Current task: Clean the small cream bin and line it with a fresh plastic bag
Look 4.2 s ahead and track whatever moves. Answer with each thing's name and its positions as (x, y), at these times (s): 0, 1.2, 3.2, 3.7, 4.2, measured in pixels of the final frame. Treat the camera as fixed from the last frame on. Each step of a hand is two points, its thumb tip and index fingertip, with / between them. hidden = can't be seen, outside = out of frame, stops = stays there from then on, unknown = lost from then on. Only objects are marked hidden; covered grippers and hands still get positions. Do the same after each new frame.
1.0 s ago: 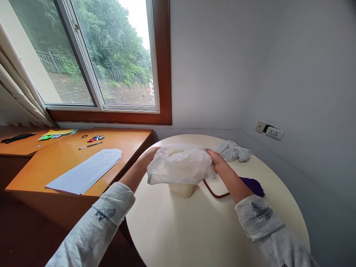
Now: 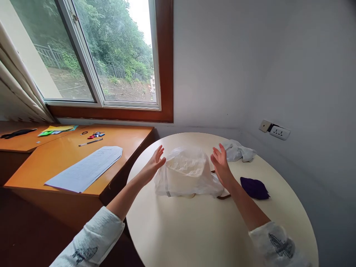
small cream bin: (186, 174) (186, 174) (196, 190) (195, 185) (190, 180)
translucent white plastic bin liner: (187, 174) (187, 174) (196, 195) stops
left hand: (165, 157)/(162, 145) (163, 191)/(166, 167) (198, 215)/(195, 221) (197, 209)/(196, 210) (193, 196)/(191, 197)
right hand: (210, 156)/(219, 145) (205, 189)/(208, 163) (188, 193)/(181, 180) (188, 191)/(189, 186) (191, 184)/(187, 184)

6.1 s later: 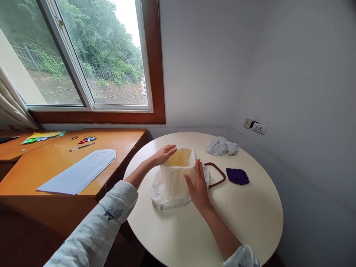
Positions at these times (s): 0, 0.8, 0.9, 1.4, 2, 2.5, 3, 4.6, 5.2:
translucent white plastic bin liner: (178, 180) (174, 183) (173, 183) (175, 184) (176, 184) (176, 183) (178, 182) (178, 191) (183, 174)
left hand: (177, 148)/(178, 146) (177, 149)/(174, 150) (177, 148)/(172, 148) (178, 163)/(167, 146) (178, 174)/(160, 148) (178, 176)/(161, 152) (175, 177)/(161, 154) (178, 188)/(176, 190) (171, 171)/(170, 171)
right hand: (188, 175)/(198, 160) (178, 197)/(181, 175) (177, 199)/(178, 178) (188, 175)/(191, 159) (191, 167)/(208, 149) (182, 176)/(183, 167) (195, 165)/(197, 151) unknown

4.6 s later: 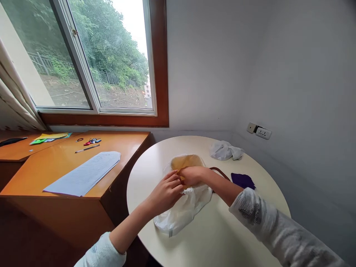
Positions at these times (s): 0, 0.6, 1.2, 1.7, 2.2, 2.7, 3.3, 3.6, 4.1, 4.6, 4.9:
small cream bin: (186, 179) (188, 170) stops
translucent white plastic bin liner: (184, 195) (189, 178) stops
brown bin rim ring: (218, 177) (218, 177) (219, 178) (224, 147) (203, 136) (196, 139) (190, 144) (191, 145) (193, 151) stops
left hand: (184, 192)/(183, 194) (177, 175)/(176, 175) (178, 174)/(163, 154) (186, 172)/(174, 150) (180, 136)/(180, 132) (185, 141)/(185, 137) (177, 143)/(179, 142) (178, 144)/(180, 144) (179, 148)/(182, 147) (180, 148)/(182, 149) (180, 149)/(182, 153)

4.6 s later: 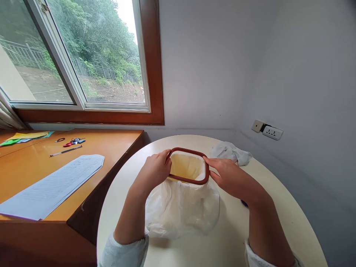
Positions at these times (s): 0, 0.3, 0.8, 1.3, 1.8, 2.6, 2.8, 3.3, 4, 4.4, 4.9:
left hand: (170, 159)/(174, 158) (171, 160)/(174, 165) (171, 160)/(174, 167) (171, 160)/(176, 163) (168, 163)/(174, 167) (170, 162)/(175, 161) (169, 163)/(175, 162) (169, 164)/(176, 158) (170, 163)/(174, 157) (171, 165)/(172, 158) (171, 167)/(172, 159)
right hand: (212, 169)/(200, 161) (212, 169)/(201, 162) (211, 170)/(199, 164) (211, 170)/(200, 164) (211, 171)/(200, 163) (210, 169)/(200, 166) (205, 169)/(201, 166) (200, 174)/(200, 162) (197, 178)/(196, 168) (197, 178)/(196, 163) (197, 178)/(197, 161)

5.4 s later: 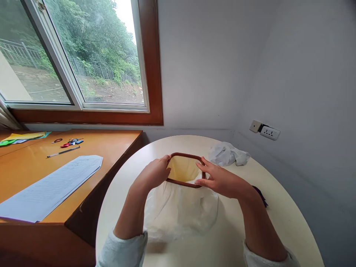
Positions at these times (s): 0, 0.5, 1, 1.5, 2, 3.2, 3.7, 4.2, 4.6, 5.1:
small cream bin: (184, 188) (185, 192) (185, 200) (224, 184) (249, 174) (255, 180) stops
translucent white plastic bin liner: (181, 202) (181, 208) (185, 214) (224, 194) (249, 182) (252, 188) stops
brown bin rim ring: (185, 170) (187, 171) (188, 176) (228, 163) (254, 155) (259, 159) stops
dark purple cloth: (260, 197) (260, 197) (257, 200) (276, 234) (273, 231) (283, 241) stops
left hand: (169, 168)/(171, 161) (168, 167)/(171, 159) (179, 202)/(170, 174) unknown
right hand: (195, 180)/(197, 162) (199, 181)/(198, 159) (248, 209)/(248, 196) (274, 242)/(265, 229) (274, 240)/(267, 231) (208, 213)/(202, 194) (193, 196)/(191, 183) stops

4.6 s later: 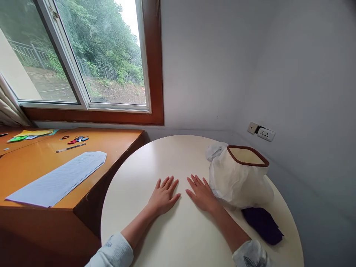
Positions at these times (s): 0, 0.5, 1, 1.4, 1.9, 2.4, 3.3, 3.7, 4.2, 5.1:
small cream bin: (244, 174) (244, 174) (244, 174) (244, 174) (244, 174) (244, 174) (266, 214) (259, 217) (197, 250) (182, 266)
translucent white plastic bin liner: (241, 180) (241, 180) (241, 180) (241, 180) (241, 180) (241, 180) (259, 226) (251, 230) outside outside
brown bin rim ring: (248, 156) (248, 156) (248, 156) (248, 156) (248, 156) (248, 156) (273, 186) (266, 189) (199, 209) (182, 230)

